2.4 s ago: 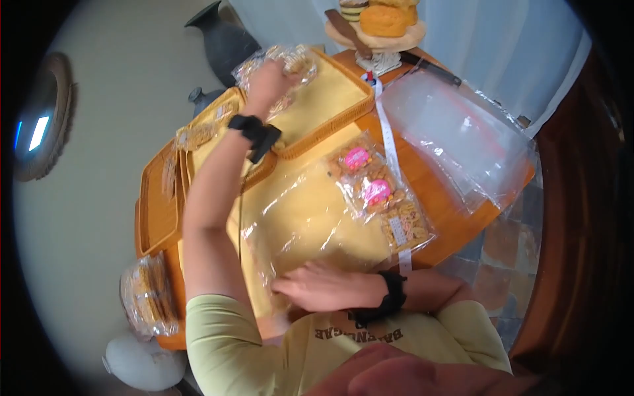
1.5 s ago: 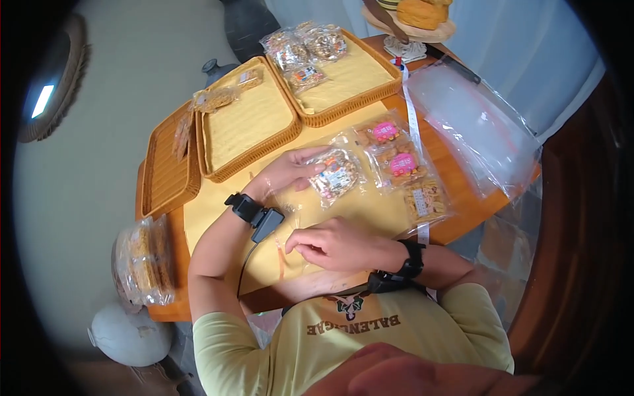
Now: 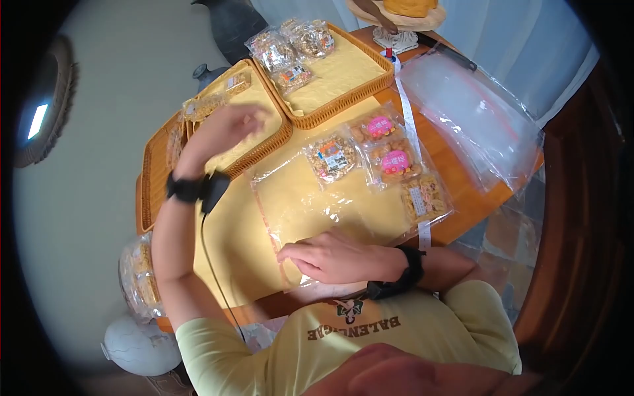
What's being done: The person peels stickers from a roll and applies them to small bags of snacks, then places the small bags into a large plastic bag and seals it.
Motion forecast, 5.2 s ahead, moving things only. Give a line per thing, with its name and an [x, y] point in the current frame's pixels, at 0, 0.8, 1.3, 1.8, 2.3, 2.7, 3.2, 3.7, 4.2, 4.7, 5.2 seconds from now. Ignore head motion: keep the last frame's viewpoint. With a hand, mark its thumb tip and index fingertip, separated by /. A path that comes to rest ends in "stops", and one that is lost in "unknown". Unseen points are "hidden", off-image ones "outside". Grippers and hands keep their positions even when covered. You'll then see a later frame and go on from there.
large clear zip bag: [347, 196] [347, 194] [342, 195] [337, 198] [346, 201] [350, 199] [339, 201] [355, 196] [352, 180] [359, 177] [363, 180]
round nut snack packet: [292, 76] [286, 71] [235, 148] [248, 237] [325, 205] [352, 203] stops
left hand: [260, 128]/[269, 116] [283, 76]/[289, 61] [211, 150]/[207, 130] [228, 235]/[237, 215] [299, 219]/[305, 200] [329, 216]/[332, 201] [291, 235]/[298, 228] [233, 112]/[238, 90] [242, 102]/[240, 70] [250, 84]/[232, 75] [238, 82]/[225, 80]
right hand: [294, 261]/[281, 256] [299, 265]/[279, 255] [297, 265]/[291, 254] [291, 256]/[295, 246] [283, 253]/[291, 247] [282, 258]/[292, 250] [285, 254]/[295, 248] [289, 260]/[307, 250] [307, 258]/[303, 249] [309, 262]/[303, 253] [309, 260]/[299, 244]

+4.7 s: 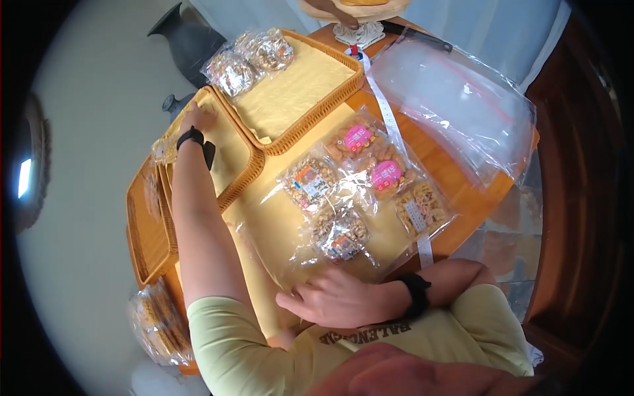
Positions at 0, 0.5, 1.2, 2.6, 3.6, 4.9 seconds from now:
large clear zip bag: [342, 203] [347, 204] [330, 233] [342, 228] [349, 226] [334, 249]
square yellow snack packet: [206, 114] [198, 118] [254, 285] [371, 265] [388, 264] [377, 269]
left hand: [214, 112]/[195, 106] [199, 115]/[187, 115] [234, 279]/[236, 271] [343, 257]/[361, 222] [351, 267]/[377, 239] [247, 274]/[252, 259]
right hand: [305, 302]/[297, 296] [304, 300]/[291, 287] [292, 294]/[280, 291] [290, 309]/[281, 302] [290, 311]/[280, 302] [335, 330]/[298, 313]

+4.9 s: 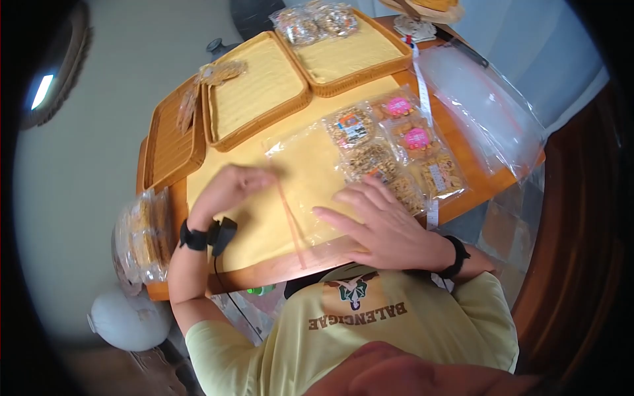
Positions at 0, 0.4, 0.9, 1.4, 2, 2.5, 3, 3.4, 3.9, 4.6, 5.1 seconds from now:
large clear zip bag: [367, 173] [363, 167] [336, 187] [345, 189] [344, 181] [349, 174] [352, 171] [351, 170] [350, 164] [318, 186] [318, 180]
round nut snack packet: [351, 128] [349, 128] [290, 187] [299, 193] [298, 196] [306, 197] [308, 194] [306, 195] [314, 190] [265, 165] [269, 160]
round nut snack packet: [369, 162] [371, 166] [340, 196] [349, 197] [348, 198] [357, 197] [358, 192] [355, 193] [364, 186] [312, 151] [309, 149]
square yellow snack packet: [404, 192] [399, 195] [381, 188] [390, 189] [391, 190] [398, 190] [401, 187] [399, 187] [403, 173] [363, 153] [351, 148]
left hand: [271, 186]/[281, 173] [280, 142]/[276, 138] [243, 261]/[243, 265] [275, 265]/[289, 228] [274, 234]/[282, 228] [283, 183]/[282, 206] [285, 198]/[294, 185] [282, 204]/[307, 182] [298, 195]/[308, 177] [251, 171]/[248, 163] [266, 198]/[258, 168]
right hand: [347, 253]/[323, 218] [361, 246]/[344, 218] [391, 223]/[363, 220] [397, 248]/[379, 234] [408, 227]/[403, 230] [419, 189]/[429, 206] [428, 181]/[430, 170] [438, 206]/[405, 188] [422, 182]/[407, 167] [359, 114]/[357, 127] [469, 203]/[464, 213]

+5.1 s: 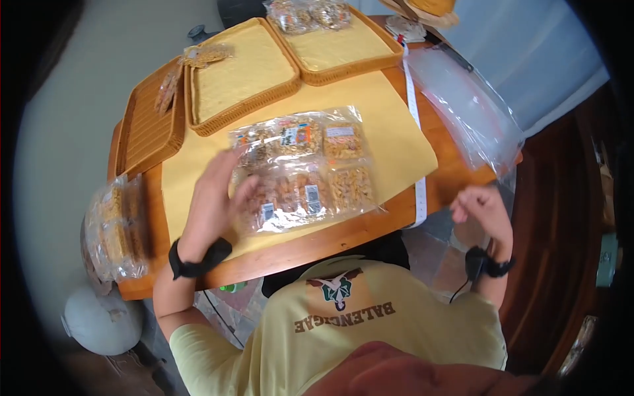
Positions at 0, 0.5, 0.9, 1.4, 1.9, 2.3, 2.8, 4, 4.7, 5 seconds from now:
white sticker strip: [414, 119] [424, 210] [409, 208] [401, 200] [400, 207] [392, 210] [384, 212] [414, 106] stops
small white sticker: hidden hidden hidden hidden hidden hidden [379, 232] [283, 173] [270, 191] [266, 208]
left hand: [255, 181]/[249, 148] [357, 284]/[371, 264] [392, 253]/[396, 232] [378, 232]/[380, 226] [373, 229]/[371, 230] [371, 233]/[369, 233] [373, 234]/[374, 229] [263, 179]/[266, 165] [259, 197]/[262, 192] [246, 213]/[259, 207]
right hand: [456, 193]/[450, 202] [425, 240]/[418, 235] [436, 202]/[429, 192] [430, 184]/[425, 173] [416, 232]/[423, 230] [385, 234]/[389, 228] [386, 233]/[389, 226] [281, 161]/[284, 170] [287, 182]/[282, 186] [291, 213]/[276, 197]

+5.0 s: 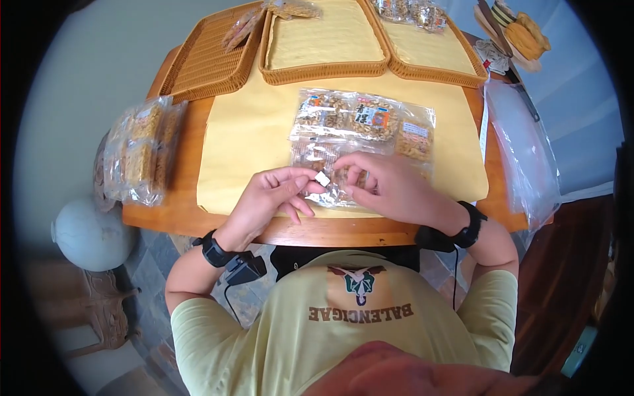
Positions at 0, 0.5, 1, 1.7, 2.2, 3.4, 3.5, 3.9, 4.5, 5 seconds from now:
red-handled stamp: [486, 63] [486, 63] [486, 63] [486, 63] [484, 61] [348, 222] [329, 223] [318, 211] [322, 170] [314, 177]
gray stamp cap: hidden hidden hidden hidden hidden hidden hidden [282, 210] [263, 203] [264, 204]
left hand: [301, 176]/[315, 175] [293, 192]/[311, 185] [312, 218]/[317, 179] [273, 201]/[276, 180] [274, 194]/[279, 180] [337, 248]/[330, 230] [324, 247]/[315, 235] [276, 204]/[284, 201] [270, 200]/[265, 201] [272, 202]/[266, 203]
right hand: [351, 193]/[341, 171] [348, 208]/[331, 183] [350, 207]/[335, 179] [490, 95]/[486, 95] [481, 63]/[485, 61] [348, 218]/[346, 210] [325, 224]/[325, 215] [317, 211]/[316, 200] [316, 174]/[322, 170] [308, 185]/[320, 174]

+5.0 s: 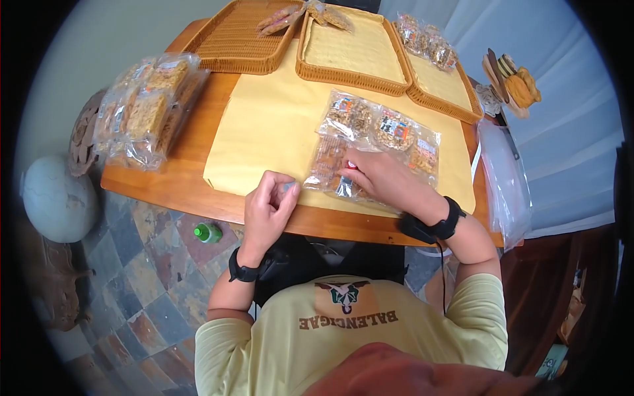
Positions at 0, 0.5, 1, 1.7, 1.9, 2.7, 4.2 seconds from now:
red-handled stamp: [350, 167] [349, 168] [418, 157] [390, 193] [396, 200] [513, 127] [501, 110]
gray stamp cap: [287, 187] [287, 189] [278, 186] [344, 195] [348, 202] hidden hidden
left hand: [296, 187]/[289, 186] [296, 190]/[287, 188] [281, 183]/[283, 180] [345, 205]/[336, 188] [351, 213]/[343, 199] [308, 196]/[312, 186] [357, 215]/[349, 170]
right hand: [342, 174]/[352, 166] [342, 176]/[351, 168] [410, 143]/[397, 147] [369, 191]/[362, 184] [371, 200]/[364, 192] [498, 123]/[498, 127] [375, 221]/[372, 182]

